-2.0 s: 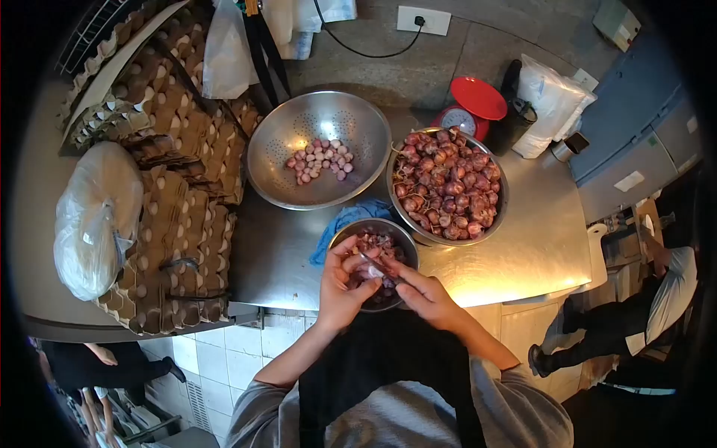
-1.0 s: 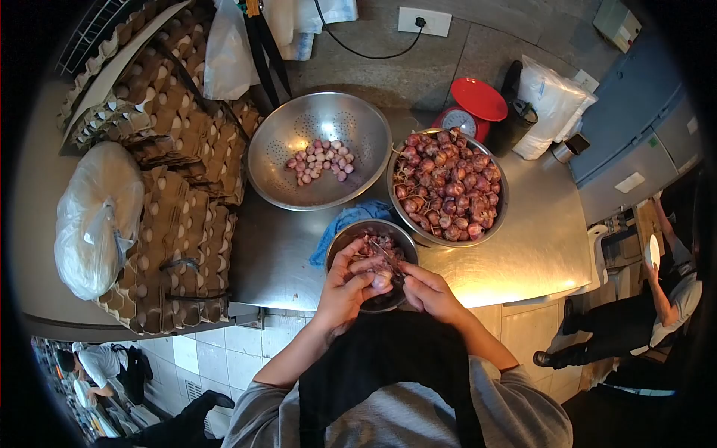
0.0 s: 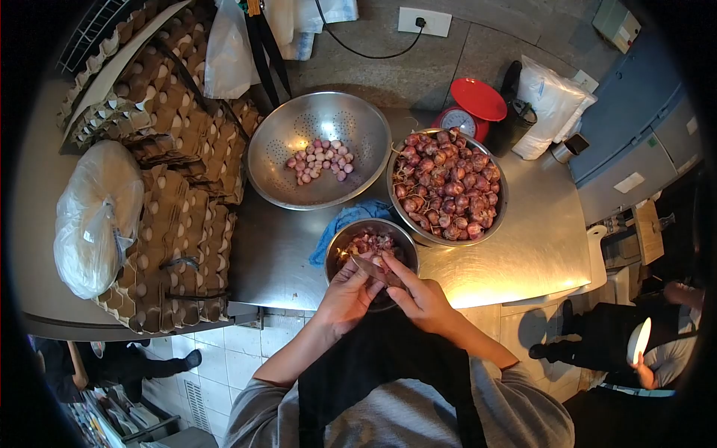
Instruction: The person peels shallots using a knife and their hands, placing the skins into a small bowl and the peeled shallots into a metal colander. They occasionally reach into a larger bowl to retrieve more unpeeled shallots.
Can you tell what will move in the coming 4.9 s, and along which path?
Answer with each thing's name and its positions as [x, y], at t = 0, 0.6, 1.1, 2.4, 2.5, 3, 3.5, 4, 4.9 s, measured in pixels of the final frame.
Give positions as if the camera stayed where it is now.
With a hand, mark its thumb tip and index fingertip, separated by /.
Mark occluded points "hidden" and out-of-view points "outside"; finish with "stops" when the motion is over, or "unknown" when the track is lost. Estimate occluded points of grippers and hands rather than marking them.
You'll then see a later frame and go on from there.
small paring knife: [374, 270] [374, 270] [393, 249] [382, 264] [383, 262] [385, 264] [398, 252] stops
round pale shallot: [371, 274] [373, 272] [379, 265] [372, 269] [374, 269] [377, 268] [381, 264] [377, 265] [326, 175]
left hand: [363, 264]/[371, 253] [366, 266]/[372, 257] [366, 264]/[374, 255] [372, 269]/[373, 251] [373, 272]/[372, 255] [374, 270]/[372, 246] [377, 273]/[370, 246] [377, 274]/[361, 247] [381, 264]/[380, 256]
right hand: [393, 291]/[390, 256] [395, 288]/[390, 257] [408, 271]/[401, 247] [403, 285]/[396, 257] [402, 285]/[395, 258] [407, 285]/[398, 259] [413, 278]/[405, 248] [418, 264]/[400, 258] [417, 265]/[397, 256]

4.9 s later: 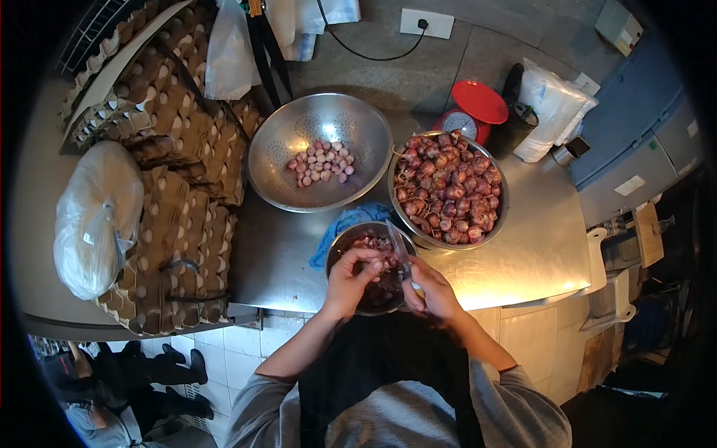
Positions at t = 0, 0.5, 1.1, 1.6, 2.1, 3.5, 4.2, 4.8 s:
small paring knife: [401, 253] [389, 256] [396, 252] [392, 254] [381, 267] [392, 263] [380, 268] [386, 264]
right hand: [416, 268]/[395, 258] [406, 284]/[393, 262] [409, 278]/[401, 251] [407, 281]/[393, 258] [399, 289]/[393, 262] [406, 288]/[394, 262] [400, 290]/[392, 260] [401, 285]/[395, 257]

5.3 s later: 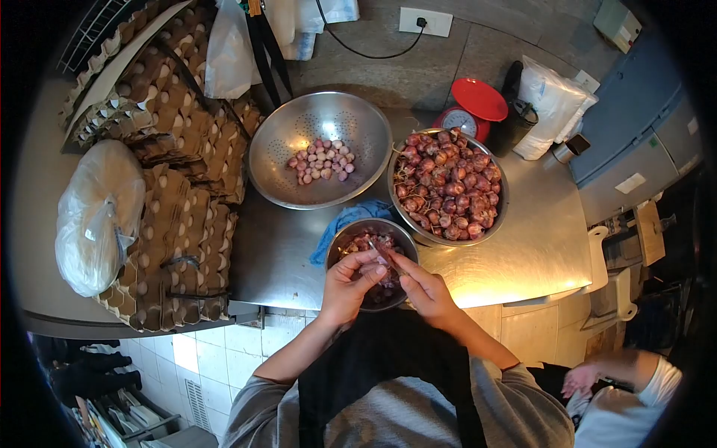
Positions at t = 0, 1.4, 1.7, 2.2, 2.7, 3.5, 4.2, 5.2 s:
small paring knife: [387, 259] [394, 258] [408, 259] [399, 259] [399, 286] [375, 260] [397, 258] [373, 248]
reddish shallot: hidden hidden [419, 205] [384, 263] [384, 279] [369, 274] stops
left hand: [380, 270]/[379, 255] [416, 211]/[416, 198] [418, 215]/[418, 198] [377, 268]/[381, 255] [379, 283]/[374, 268] [367, 281]/[365, 266] [355, 269]/[359, 255] [367, 276]/[363, 259]
right hand: [402, 281]/[396, 254] [411, 284]/[399, 270] [422, 284]/[411, 260] [418, 284]/[404, 263] [422, 303]/[409, 276] [392, 282]/[381, 274] [406, 282]/[402, 253] [389, 273]/[381, 265]

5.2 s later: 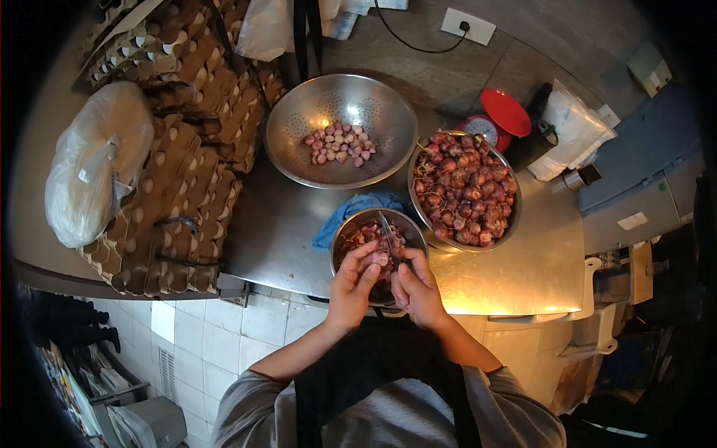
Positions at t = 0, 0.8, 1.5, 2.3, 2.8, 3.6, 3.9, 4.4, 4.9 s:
small paring knife: [390, 237] [388, 261] [387, 265] [398, 256] [394, 262] [416, 255] [393, 279] [410, 258] [390, 278]
reddish shallot: [380, 259] [370, 269] [380, 272] [377, 264] [383, 269] [377, 267] [379, 276] [390, 278] [386, 283]
left hand: [379, 266]/[378, 248] [363, 271]/[365, 260] [374, 276]/[371, 266] [369, 265]/[371, 257] [376, 273]/[374, 264] [370, 266]/[375, 253] [376, 271]/[382, 263] [382, 277]/[387, 264] [379, 276]/[381, 272]
right hand: [402, 266]/[395, 257] [396, 290]/[389, 262] [397, 290]/[396, 261] [407, 284]/[403, 258] [401, 289]/[401, 261] [420, 280]/[419, 251] [405, 299]/[405, 267] [420, 287]/[418, 261] [406, 303]/[402, 273]

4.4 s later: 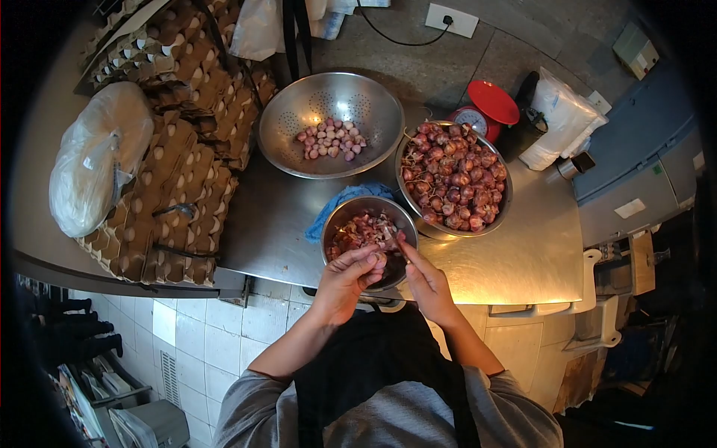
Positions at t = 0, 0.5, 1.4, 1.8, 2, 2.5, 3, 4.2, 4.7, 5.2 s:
small paring knife: [398, 241] [377, 260] [384, 253] [369, 235] [355, 239] [343, 254] [353, 249] [376, 234] [346, 235] [385, 226]
reddish shallot: [378, 260] [373, 265] [363, 261] [343, 271] [327, 273] [321, 266] [332, 274] [353, 245] [338, 246] [364, 243]
left hand: [368, 258]/[374, 246] [366, 258]/[368, 254] [357, 258]/[360, 252] [339, 276]/[344, 263] [320, 277]/[324, 264] [324, 270]/[324, 258] [336, 277]/[333, 267] [358, 253]/[353, 233] [344, 250]/[335, 236] [362, 250]/[359, 233]
right hand: [408, 269]/[406, 244] [394, 285]/[389, 255] [394, 275]/[386, 253] [380, 248]/[374, 222] [369, 255]/[359, 233] [360, 274]/[347, 250] [370, 270]/[359, 250] [385, 257]/[379, 236] [359, 267]/[354, 234] [396, 252]/[387, 227]

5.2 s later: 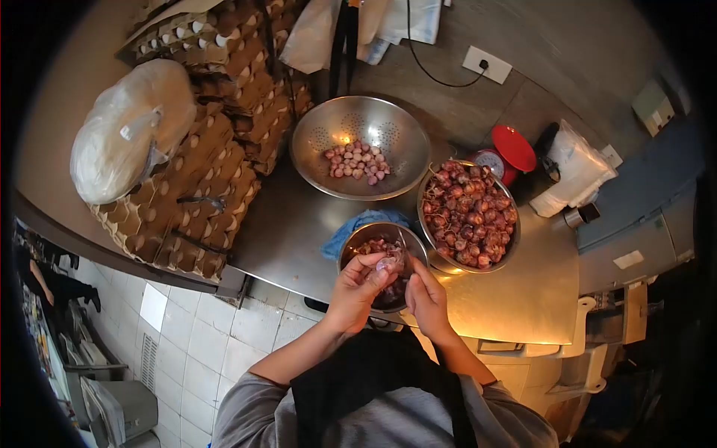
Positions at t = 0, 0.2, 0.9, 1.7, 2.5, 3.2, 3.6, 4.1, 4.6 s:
small paring knife: [406, 253] [417, 251] [413, 258] [415, 274] [420, 275] [396, 275] [401, 262] [402, 256] [416, 260]
dark red shallot: hidden hidden hidden hidden [444, 218] [385, 268] [396, 273] [396, 273] [383, 269]
left hand: [384, 272]/[383, 256] [383, 271]/[383, 252] [388, 280]/[390, 262] [417, 175]/[418, 169] [440, 228]/[450, 212] [384, 265]/[387, 255] [397, 281]/[395, 266] [393, 278]/[391, 264] [380, 265]/[387, 255]
right hand: [414, 278]/[407, 254] [420, 279]/[419, 253] [420, 284]/[421, 256] [422, 302]/[418, 279] [428, 303]/[422, 282] [404, 301]/[405, 275] [407, 289]/[402, 276] [406, 283]/[403, 277] [420, 281]/[427, 255]

